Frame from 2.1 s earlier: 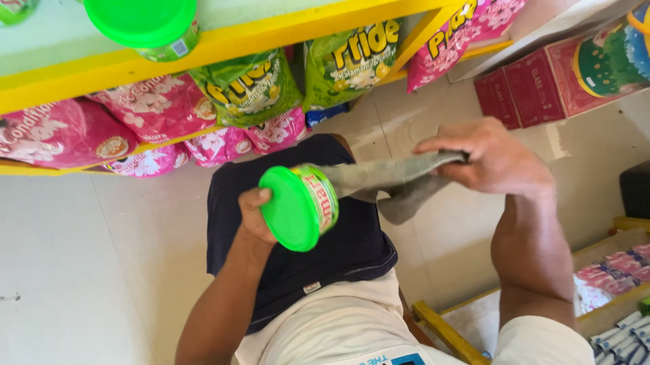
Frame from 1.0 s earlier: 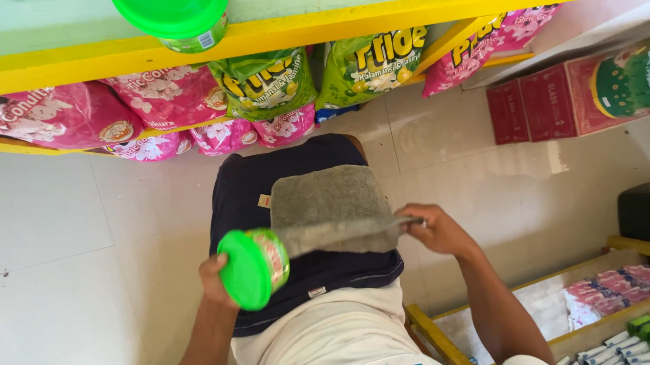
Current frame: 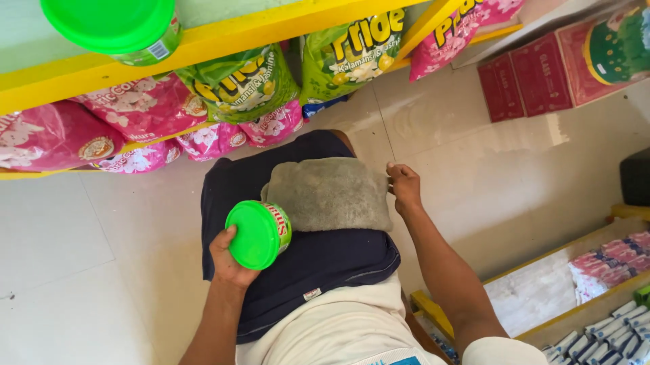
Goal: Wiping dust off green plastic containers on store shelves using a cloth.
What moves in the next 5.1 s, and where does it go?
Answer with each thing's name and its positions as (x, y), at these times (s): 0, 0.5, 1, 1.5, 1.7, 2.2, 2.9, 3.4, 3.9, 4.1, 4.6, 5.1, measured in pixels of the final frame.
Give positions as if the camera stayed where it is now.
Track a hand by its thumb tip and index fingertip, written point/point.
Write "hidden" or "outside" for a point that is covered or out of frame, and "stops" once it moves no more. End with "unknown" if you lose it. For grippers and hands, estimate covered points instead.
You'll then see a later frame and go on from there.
green Smart dishwashing paste tub: (258, 234) (239, 247) (245, 250) (209, 269) (208, 269) (213, 270) (222, 283) (271, 259) (244, 245) (240, 221) (221, 268) (244, 296)
gray cleaning cloth: (328, 194) (322, 195) (324, 194) (321, 197) (322, 190) (323, 191) (316, 195) (319, 197) (326, 195) (335, 180) (314, 186) (310, 212)
left hand: (232, 230)/(249, 214) (213, 245)/(229, 226) (218, 250)/(233, 230) (172, 271)/(203, 236) (172, 273)/(203, 238) (181, 273)/(203, 240) (195, 281)/(223, 249) (256, 253)/(268, 239) (218, 244)/(235, 223) (209, 219)/(228, 195) (188, 269)/(204, 244) (223, 294)/(236, 276)
right hand: (390, 164)/(388, 169) (385, 201)/(378, 220) (385, 198)/(386, 198) (270, 223)/(267, 228) (267, 221)/(266, 229) (270, 226)/(268, 224) (264, 229)/(262, 236) (393, 199)/(390, 199) (401, 214)/(403, 215) (421, 180)/(424, 173) (406, 189)/(411, 173) (381, 214)/(379, 211)

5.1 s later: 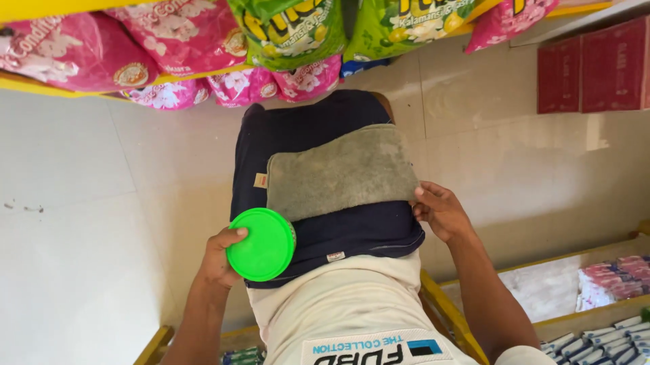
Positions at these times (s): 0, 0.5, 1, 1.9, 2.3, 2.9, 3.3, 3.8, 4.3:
gray cleaning cloth: (340, 173) (344, 171) (344, 170) (338, 170) (302, 177) (306, 174) stops
left hand: (242, 238)/(255, 222) (248, 240)/(260, 227) (249, 242)/(259, 230) (254, 238)/(262, 225) (252, 241)/(263, 227) (234, 247)/(247, 227) (229, 249)/(243, 227) stops
right hand: (416, 189)/(413, 185) (423, 160)/(423, 156) (409, 128)/(411, 124) (408, 164)/(414, 162) (282, 209)/(280, 199) (294, 221)/(284, 200) (286, 219)/(286, 206) (278, 225)/(275, 205) (288, 220)/(275, 203)

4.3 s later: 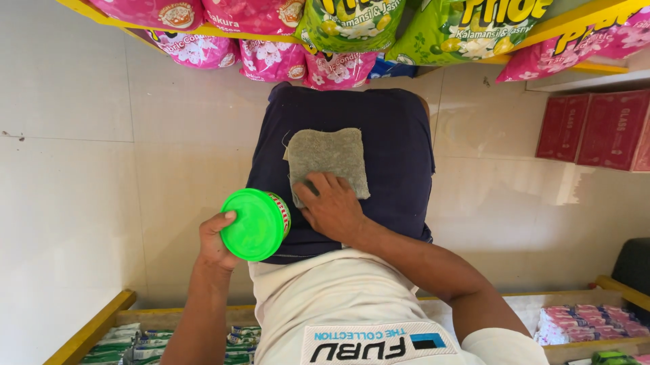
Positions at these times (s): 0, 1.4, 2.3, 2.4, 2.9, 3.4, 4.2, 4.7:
green Smart dishwashing paste tub: (255, 224) (316, 215) (343, 223) (360, 223) (362, 216) (336, 205) (314, 200) (335, 196)
gray cleaning cloth: (327, 160) (394, 189) (394, 189) (395, 187) (398, 178) (395, 197) (413, 183) (378, 183)
left hand: (230, 224)/(244, 205) (297, 207)/(311, 194) (325, 209)/(342, 199) (347, 206)/(367, 199) (349, 200)/(366, 198) (317, 193)/(335, 191) (294, 192)/(308, 180) (334, 192)/(317, 167)
right hand: (303, 203)/(296, 183) (430, 182)/(439, 186) (429, 183)/(434, 183) (433, 179)/(437, 176) (424, 193)/(426, 183) (407, 225)/(398, 214) (429, 188)/(427, 176) (379, 200)/(392, 185)

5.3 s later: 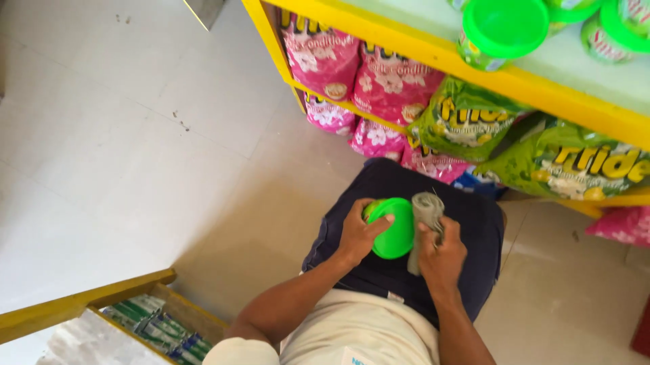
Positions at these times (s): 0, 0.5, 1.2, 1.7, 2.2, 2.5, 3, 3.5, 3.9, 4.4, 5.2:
green Smart dishwashing paste tub: (390, 227) (385, 232) (392, 222) (396, 215) (403, 217) (399, 233) (398, 234) (398, 214) (399, 220) (402, 245) (393, 265)
gray cleaning cloth: (426, 223) (413, 232) (431, 233) (405, 245) (397, 237) (460, 223) (444, 231) (424, 253) (421, 240) (444, 231) (427, 231)
left hand: (393, 216)/(375, 203) (381, 219)/(380, 207) (386, 233)/(387, 191) (378, 212)/(392, 185) (380, 212)/(401, 192) (377, 219)/(407, 198) (367, 216)/(396, 214) (382, 206)/(391, 195) (404, 244)/(394, 201) (381, 240)/(408, 203) (392, 273)/(388, 227)
right hand: (421, 226)/(440, 220) (410, 234)/(433, 226) (431, 230)/(450, 212) (400, 255)/(410, 232) (400, 253)/(405, 225) (449, 237)/(459, 207) (443, 224)/(441, 208) (411, 260)/(433, 239) (406, 247)/(427, 225) (434, 209)/(428, 197) (413, 254)/(418, 211)

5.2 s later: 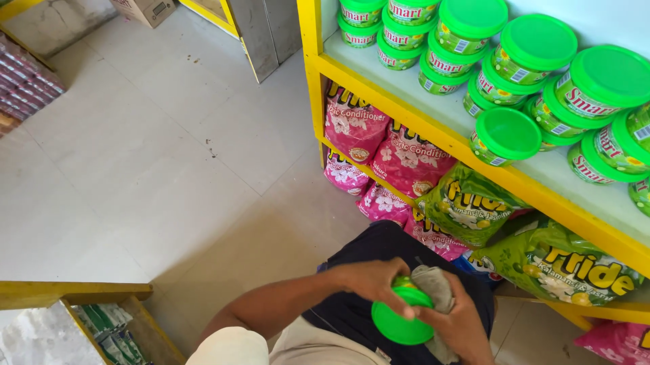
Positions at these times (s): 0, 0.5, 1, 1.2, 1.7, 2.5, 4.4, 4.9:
green Smart dishwashing paste tub: (403, 312) (424, 281) (397, 317) (403, 312) (448, 285) (425, 301) (323, 260) (376, 236)
gray cleaning cloth: (436, 294) (470, 287) (420, 284) (427, 280) (490, 295) (464, 291) hidden hidden
left hand: (404, 316)/(402, 279) (416, 277)/(409, 255) (396, 327)/(403, 268) (405, 316)/(411, 244) (434, 289)/(418, 255) (424, 299)/(424, 277) (319, 261)/(325, 261) (349, 222)/(375, 213)
right hand: (419, 313)/(430, 274) (442, 292)/(458, 266) (410, 315)/(417, 271) (414, 306)/(426, 268) (464, 298)/(480, 280) (441, 302)/(461, 274) unknown

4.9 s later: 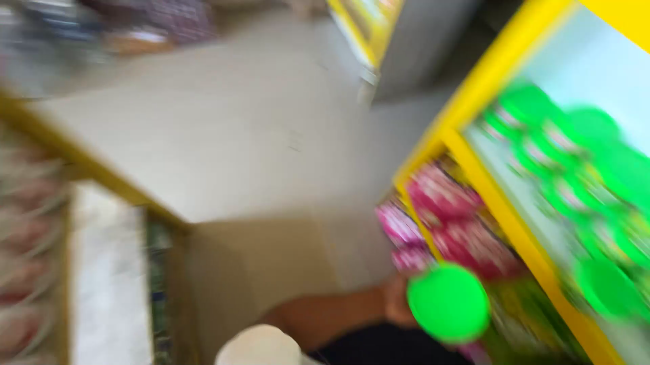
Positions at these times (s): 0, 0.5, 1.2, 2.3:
green Smart dishwashing paste tub: (448, 303) (489, 279) (507, 360) outside
left hand: (429, 274)/(458, 281) (469, 264)/(479, 243) (495, 332)/(509, 322) (492, 337)/(519, 352)
right hand: (484, 341)/(459, 358) outside outside outside

